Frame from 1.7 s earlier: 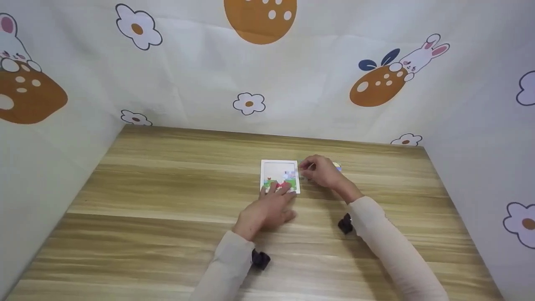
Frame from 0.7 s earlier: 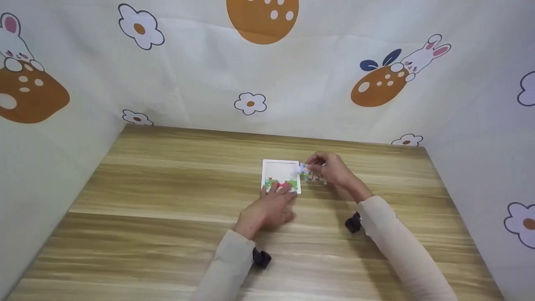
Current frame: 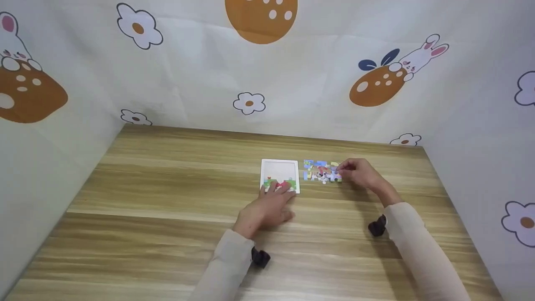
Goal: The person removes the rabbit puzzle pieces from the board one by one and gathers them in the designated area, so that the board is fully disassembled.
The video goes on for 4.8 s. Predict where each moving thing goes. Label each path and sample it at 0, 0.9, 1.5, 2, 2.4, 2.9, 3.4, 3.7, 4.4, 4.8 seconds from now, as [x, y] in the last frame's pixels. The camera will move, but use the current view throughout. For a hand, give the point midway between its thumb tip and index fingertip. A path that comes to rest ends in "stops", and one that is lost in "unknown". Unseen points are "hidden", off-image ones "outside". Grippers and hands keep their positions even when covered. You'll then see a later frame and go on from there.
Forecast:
green corner puzzle piece with red tab: [267, 182] [267, 182] [267, 182] [267, 182] [267, 182] [269, 182] [273, 179] [288, 177] [310, 188] [309, 187]
right hand: [336, 174] [333, 176] [294, 170] [271, 176] [268, 178] [269, 179] [272, 174] [287, 171] [309, 183] [307, 183]

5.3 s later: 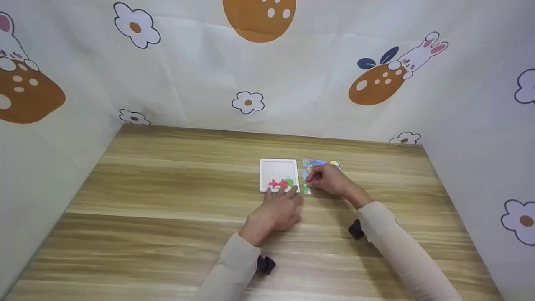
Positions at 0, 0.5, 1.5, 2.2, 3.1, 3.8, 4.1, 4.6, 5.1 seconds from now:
red puzzle piece: [278, 184] [278, 184] [277, 183] [316, 178] [320, 189] stops
left hand: [298, 210] [297, 209] [300, 211] [299, 212] [297, 211] [278, 190] [262, 185] [261, 195] [263, 197]
right hand: [305, 187] [297, 177] [276, 183] [316, 179] [319, 187] [303, 180] [298, 180] [290, 184] [285, 184]

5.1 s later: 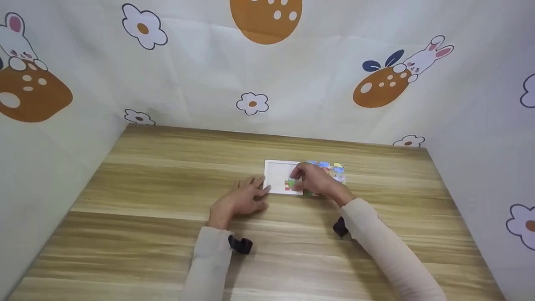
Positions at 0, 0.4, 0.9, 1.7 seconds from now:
green and red corner puzzle piece: [291, 185] [293, 183] [311, 183] [331, 183]
right hand: [288, 186] [292, 181] [310, 181] [328, 181]

